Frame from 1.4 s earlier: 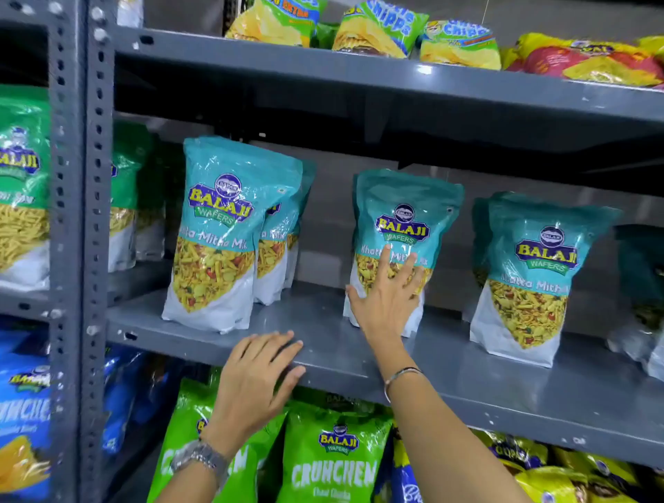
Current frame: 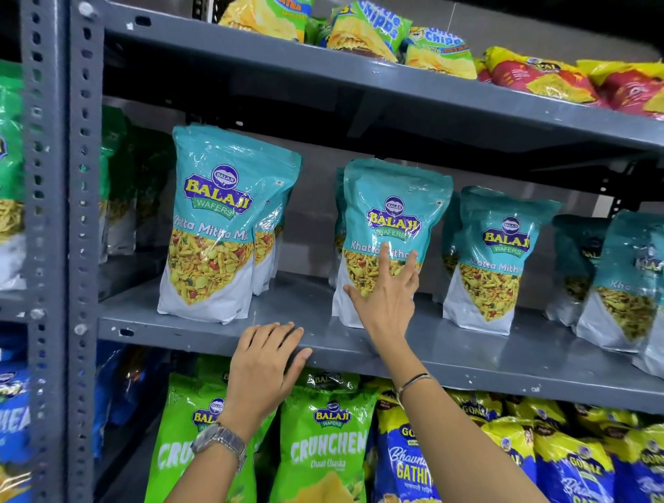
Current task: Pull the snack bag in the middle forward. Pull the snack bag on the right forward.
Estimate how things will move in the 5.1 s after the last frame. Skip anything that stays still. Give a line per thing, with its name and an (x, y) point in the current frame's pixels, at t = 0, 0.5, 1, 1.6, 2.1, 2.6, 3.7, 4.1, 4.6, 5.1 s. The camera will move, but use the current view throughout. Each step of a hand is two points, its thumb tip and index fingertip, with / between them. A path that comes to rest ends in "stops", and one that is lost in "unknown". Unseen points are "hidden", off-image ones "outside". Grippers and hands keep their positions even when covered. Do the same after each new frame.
teal Balaji snack bag: (495, 263) (495, 263) (495, 263) (495, 263) (495, 263) (495, 263) (501, 258) (508, 260) (529, 270) (548, 275)
left hand: (306, 344)/(295, 329) (305, 344)/(295, 330) (305, 345)/(295, 332) (305, 344)/(294, 332) (307, 342)/(299, 322) (474, 372)/(470, 350) (476, 365)/(459, 350) stops
right hand: (347, 285)/(387, 244) (347, 291)/(389, 247) (348, 294)/(392, 250) (349, 296)/(392, 253) (375, 292)/(417, 261) (521, 314)/(556, 287) (466, 294)/(497, 257) (472, 296)/(505, 258) (492, 308)/(530, 265) (508, 319)/(553, 272)

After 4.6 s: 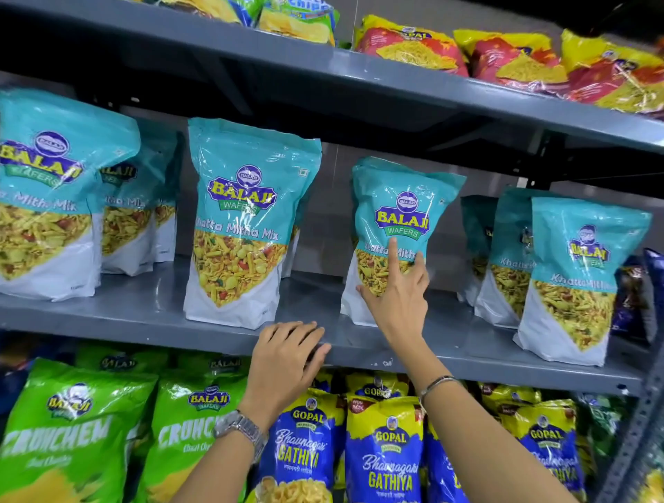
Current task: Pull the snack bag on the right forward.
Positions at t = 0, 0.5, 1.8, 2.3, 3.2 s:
right hand: (361, 284)/(395, 239) (362, 293)/(402, 243) (362, 298)/(420, 246) stops

